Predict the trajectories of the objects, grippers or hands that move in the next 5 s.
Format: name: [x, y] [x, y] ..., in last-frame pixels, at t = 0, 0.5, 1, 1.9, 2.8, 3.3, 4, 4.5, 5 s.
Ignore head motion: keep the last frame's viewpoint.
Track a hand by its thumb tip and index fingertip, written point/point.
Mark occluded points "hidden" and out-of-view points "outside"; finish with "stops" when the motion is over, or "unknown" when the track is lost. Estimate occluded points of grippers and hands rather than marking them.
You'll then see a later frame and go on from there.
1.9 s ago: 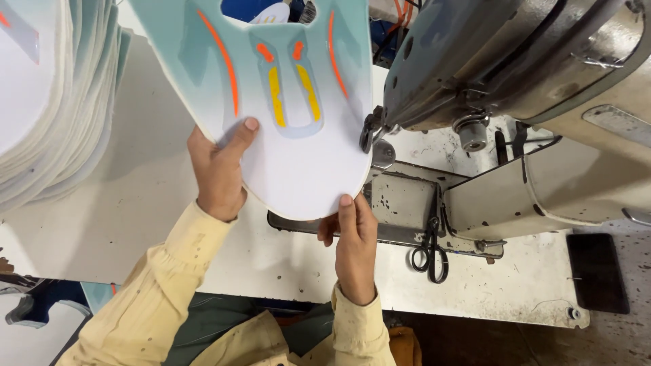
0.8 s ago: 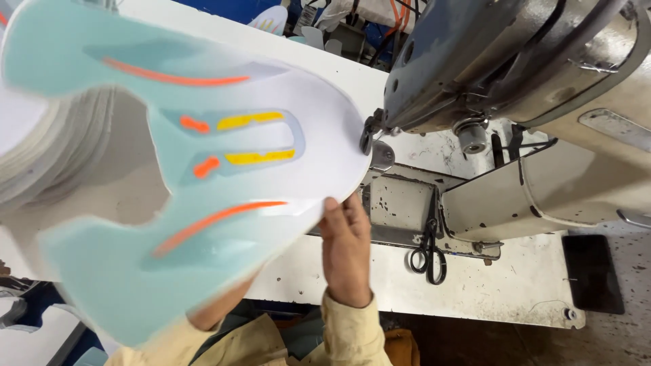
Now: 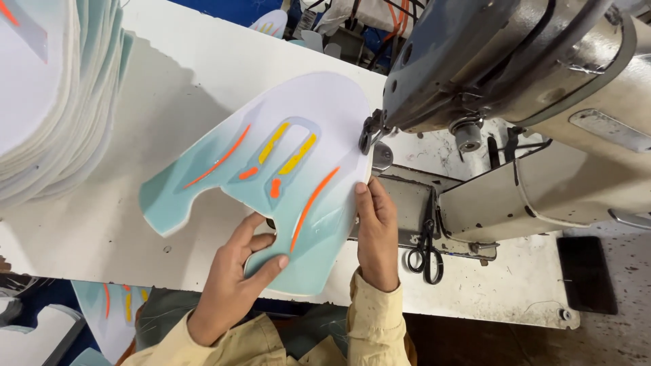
teal and white shoe upper: [282, 163] [287, 131] [291, 96] [296, 80] [292, 112] stops
teal and white shoe upper: [22, 61] [22, 61] [22, 61] [22, 61] outside outside [268, 273] [268, 249] [265, 252]
metal sewing machine lever: [629, 219] [629, 219] [629, 219] [579, 222] [631, 216] [631, 216] [631, 216] [631, 216] [560, 220]
left hand: [287, 259]/[275, 209] [308, 216]/[291, 167] [318, 168]/[299, 121] [325, 134]/[308, 98] unknown
right hand: [361, 184]/[346, 174] [360, 187]/[346, 179] [358, 187]/[342, 184] [557, 235]/[602, 216] [322, 316]/[308, 309] [303, 297]/[288, 285] [362, 173]/[343, 178] [437, 185]/[432, 185] [553, 216]/[594, 207]

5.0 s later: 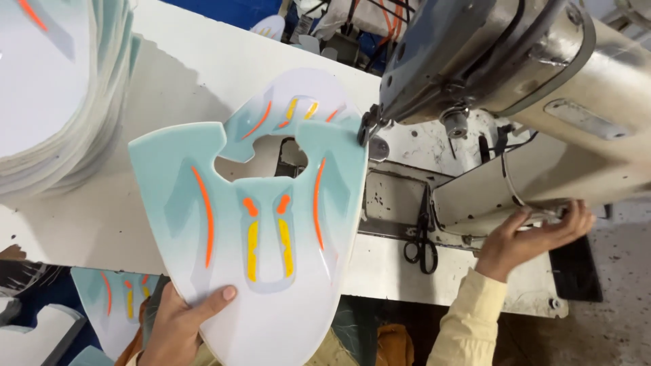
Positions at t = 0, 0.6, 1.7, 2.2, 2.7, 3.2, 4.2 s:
teal and white shoe upper: [297, 110] [325, 73] [371, 75] stops
teal and white shoe upper: [267, 236] [273, 227] [282, 161] [293, 112] [293, 76] [253, 84] [275, 160]
metal sewing machine lever: [546, 212] hidden [606, 212] stops
left hand: [232, 285]/[229, 254] [243, 276]/[237, 245] [239, 194]/[232, 170] [252, 140]/[245, 117] [259, 106]/[243, 82] [255, 161]/[245, 165] [283, 260]/[269, 206]
right hand: [540, 209]/[578, 201] [342, 110]/[345, 89] [352, 178]/[337, 174] [346, 190]/[336, 175] [350, 166]/[329, 166] [354, 167]/[331, 174] [356, 172]/[344, 159]

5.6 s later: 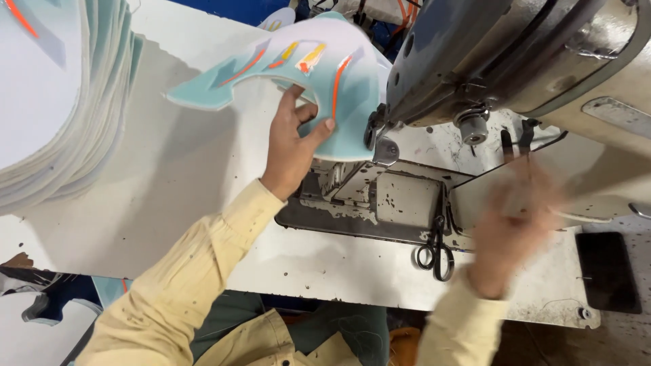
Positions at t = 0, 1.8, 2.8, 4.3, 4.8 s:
teal and white shoe upper: [297, 63] [318, 102] [318, 102] [318, 102] [335, 59]
teal and white shoe upper: [25, 71] hidden [275, 252] [270, 239] [279, 236]
right hand: [499, 186]/[507, 169] [337, 286]/[321, 265] [376, 166]/[357, 178] [520, 178]/[532, 163] [364, 110]/[358, 94]

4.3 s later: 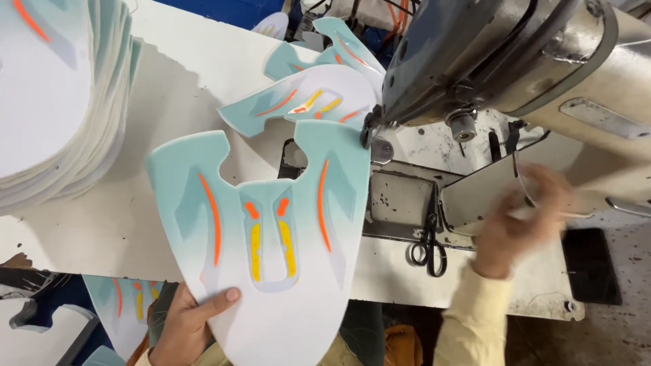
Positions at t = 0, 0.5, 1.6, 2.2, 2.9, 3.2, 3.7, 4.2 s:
teal and white shoe upper: [313, 103] [336, 64] hidden hidden hidden hidden hidden hidden
teal and white shoe upper: [270, 239] [279, 237] [282, 167] [292, 114] [278, 82] [256, 92] [248, 154] [278, 180]
left hand: [233, 289]/[230, 258] [239, 283]/[238, 255] [242, 209]/[242, 189] [256, 149]/[251, 127] [257, 137]/[253, 125] [264, 176]/[259, 179] [206, 248]/[226, 228] [283, 282]/[276, 228]
right hand: [514, 181]/[524, 166] [362, 113]/[357, 98] [358, 187]/[341, 184] [349, 197]/[330, 191] [357, 173]/[337, 170] [360, 173]/[337, 177] [340, 185]/[334, 177] [358, 181]/[348, 164]

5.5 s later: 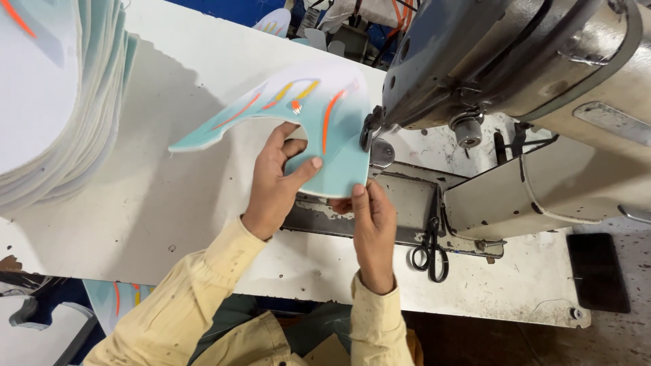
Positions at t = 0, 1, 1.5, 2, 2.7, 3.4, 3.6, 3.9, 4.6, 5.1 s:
teal and white shoe upper: [291, 100] [302, 100] [311, 104] [311, 104] [311, 104] [311, 104] [311, 104] [311, 104] [324, 102] [297, 78]
teal and white shoe upper: [25, 71] [25, 71] [25, 71] outside [260, 278] [264, 252] [261, 235] [265, 238] [275, 247] [273, 226]
metal sewing machine lever: [636, 217] [636, 217] [636, 217] [636, 217] [636, 217] [636, 217] [636, 217] [565, 222] [596, 216] [629, 208]
left hand: [322, 163]/[310, 121] [297, 140]/[291, 121] outside outside [224, 334]/[220, 301] [228, 323]/[213, 282] [222, 305]/[212, 266] [226, 303]/[225, 262] [242, 311]/[229, 272] [238, 293]/[244, 264]
right hand: [361, 184]/[344, 187] [485, 245]/[493, 228] [358, 297]/[347, 288] [336, 314]/[322, 307] [365, 193]/[342, 189] [377, 172]/[361, 177] [533, 189]/[580, 174] [536, 215]/[577, 213] [369, 130]/[367, 120] [335, 133]/[342, 123]

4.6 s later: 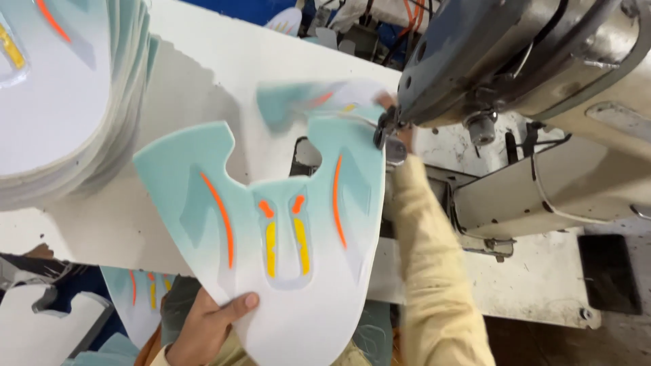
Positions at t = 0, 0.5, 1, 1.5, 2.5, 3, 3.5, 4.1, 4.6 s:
teal and white shoe upper: [336, 102] [312, 78] [306, 96] [303, 96] [344, 80] stops
teal and white shoe upper: [285, 239] [284, 217] [281, 226] [279, 231] [284, 225] [266, 211] [282, 157] [296, 102] [291, 71]
metal sewing machine lever: [596, 213] [627, 204] stops
left hand: [251, 299]/[239, 263] [250, 280]/[255, 253] [247, 284]/[245, 260] [246, 286]/[241, 261] [245, 282]/[238, 250] [222, 252]/[220, 228] [239, 192]/[237, 169] [261, 135]/[255, 115] [265, 111]/[254, 86]
right hand: [378, 130]/[377, 120] [345, 132]/[353, 121] [344, 133]/[351, 121] [341, 133]/[347, 119] [387, 129]/[381, 122] [344, 229]/[327, 223] [358, 179]/[342, 172] [354, 192]/[334, 186] [361, 168]/[337, 174]

